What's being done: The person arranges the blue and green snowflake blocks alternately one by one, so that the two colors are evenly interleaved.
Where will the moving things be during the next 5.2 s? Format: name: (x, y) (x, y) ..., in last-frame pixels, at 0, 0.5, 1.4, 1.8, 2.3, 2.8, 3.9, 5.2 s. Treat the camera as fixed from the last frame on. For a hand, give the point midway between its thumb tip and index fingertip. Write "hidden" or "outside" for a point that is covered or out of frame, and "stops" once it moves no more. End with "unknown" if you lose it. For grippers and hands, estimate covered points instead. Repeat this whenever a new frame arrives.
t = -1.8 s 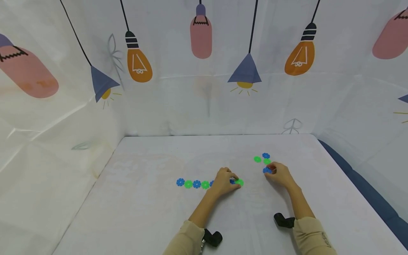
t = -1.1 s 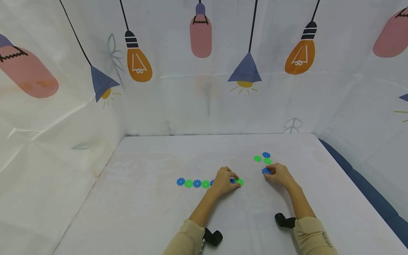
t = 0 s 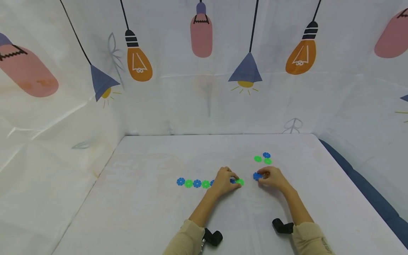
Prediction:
blue snowflake block: (257, 176) (248, 182) stops
green snowflake block: (258, 159) (258, 159) (258, 159) (258, 159) (258, 159) (258, 159) (257, 159) (258, 178)
left hand: (241, 185) (242, 185) (242, 184) (249, 183) stops
right hand: (261, 180) (251, 185) (252, 183) (253, 182) (258, 172) (263, 161) (260, 161) (261, 180)

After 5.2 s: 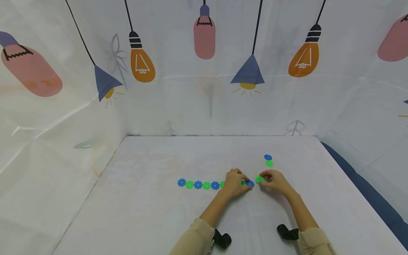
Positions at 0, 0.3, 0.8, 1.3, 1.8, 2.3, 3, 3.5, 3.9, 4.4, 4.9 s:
left hand: (253, 186) (253, 187) (253, 187) (253, 187) (256, 186) (260, 186) stops
right hand: (263, 182) (262, 186) (261, 188) (262, 186) (262, 185) (263, 185) (274, 159) (272, 159) (270, 157) (272, 158) (272, 165)

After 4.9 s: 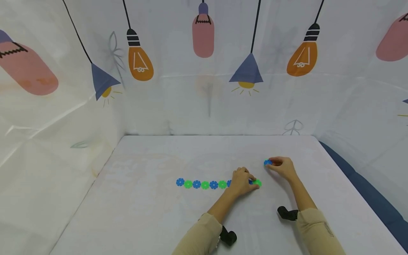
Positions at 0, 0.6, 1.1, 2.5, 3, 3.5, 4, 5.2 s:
blue snowflake block: (268, 163) (266, 177) (266, 182) stops
left hand: (260, 186) (260, 186) (260, 186) (263, 186) (267, 185) stops
right hand: (271, 164) (270, 179) (269, 186) (269, 186) (274, 169) (271, 160) (269, 162) (272, 168)

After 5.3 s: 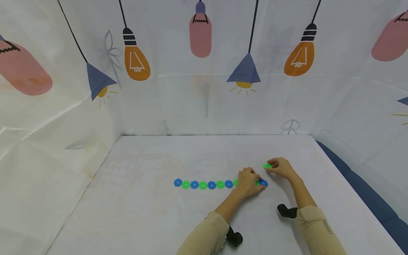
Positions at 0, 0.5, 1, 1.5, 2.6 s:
green snowflake block: (268, 166) (272, 178) (270, 183) stops
right hand: (270, 168) (275, 181) (274, 185) stops

